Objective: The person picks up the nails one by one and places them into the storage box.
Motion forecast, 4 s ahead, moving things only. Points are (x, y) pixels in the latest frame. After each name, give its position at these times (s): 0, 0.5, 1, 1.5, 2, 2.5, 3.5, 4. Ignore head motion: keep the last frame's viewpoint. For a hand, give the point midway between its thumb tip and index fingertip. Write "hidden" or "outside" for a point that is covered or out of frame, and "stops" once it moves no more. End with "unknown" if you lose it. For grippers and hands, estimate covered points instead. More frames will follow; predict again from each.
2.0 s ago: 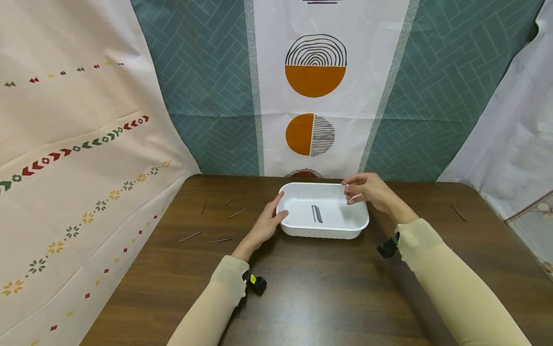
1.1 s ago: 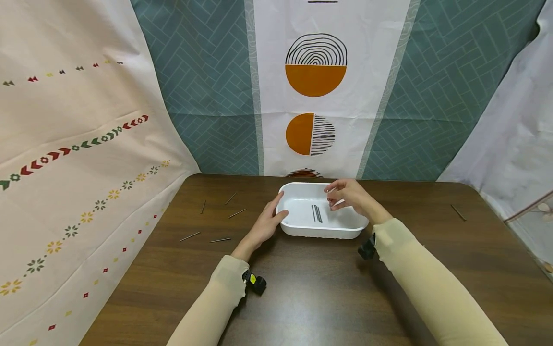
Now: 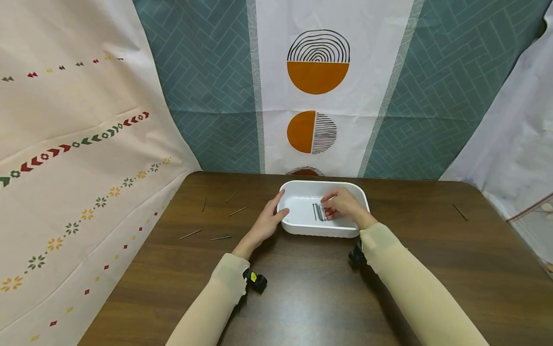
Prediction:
right hand: (319, 205) (319, 204) (319, 203) (320, 202) (323, 197) (338, 186) (380, 180) (402, 189)

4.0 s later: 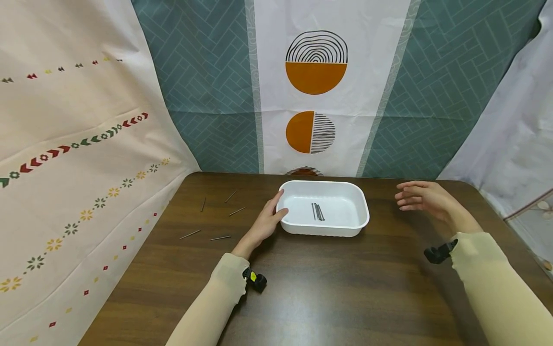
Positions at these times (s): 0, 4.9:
right hand: (400, 188) (427, 192)

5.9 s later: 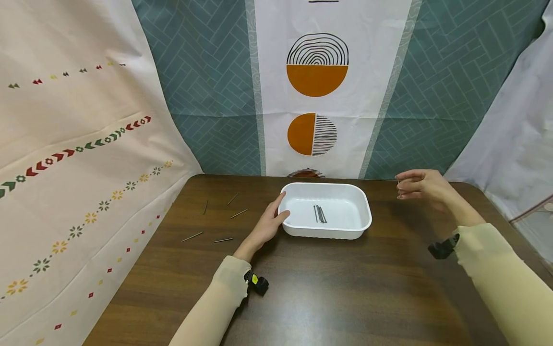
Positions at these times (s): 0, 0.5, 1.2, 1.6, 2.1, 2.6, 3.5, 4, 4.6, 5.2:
thin metal nail: (398, 186) (379, 187) (356, 191) (345, 194) (334, 198) (330, 207) (327, 212) stops
right hand: (396, 182) (376, 183) (353, 186) (342, 189) (332, 194) (326, 202) stops

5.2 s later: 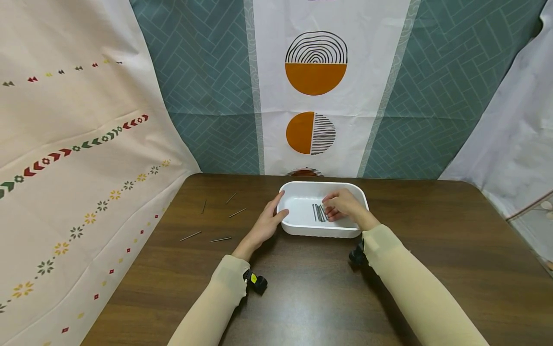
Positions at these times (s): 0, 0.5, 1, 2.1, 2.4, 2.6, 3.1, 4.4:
left hand: (283, 201) (283, 200) (283, 200) (284, 199) (281, 196) (279, 194) (268, 191) (240, 195)
right hand: (322, 204) (323, 193) (333, 187) (360, 193) (362, 195) (364, 196) (367, 193) (363, 197)

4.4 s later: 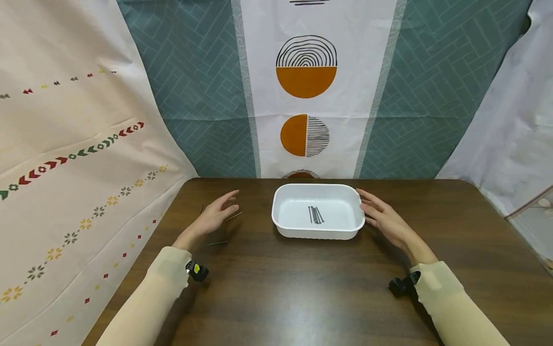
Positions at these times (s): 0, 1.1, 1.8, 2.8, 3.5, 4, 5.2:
thin metal nail: (234, 215) (234, 215) (234, 217) (236, 215) (247, 205) (262, 199) (299, 199)
left hand: (235, 199) (233, 202) (236, 210) (238, 212) (250, 200) (263, 196) (300, 195)

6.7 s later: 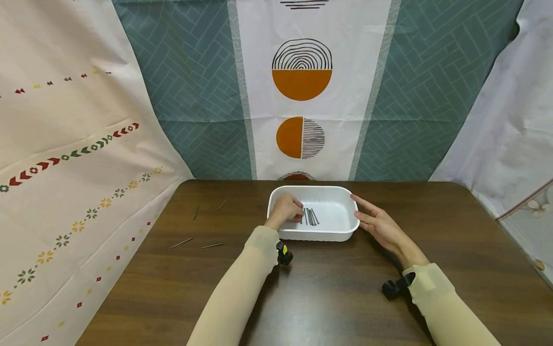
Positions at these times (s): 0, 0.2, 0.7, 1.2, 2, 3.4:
left hand: (301, 212) (301, 211) (303, 207) (301, 201) (269, 177) (226, 209)

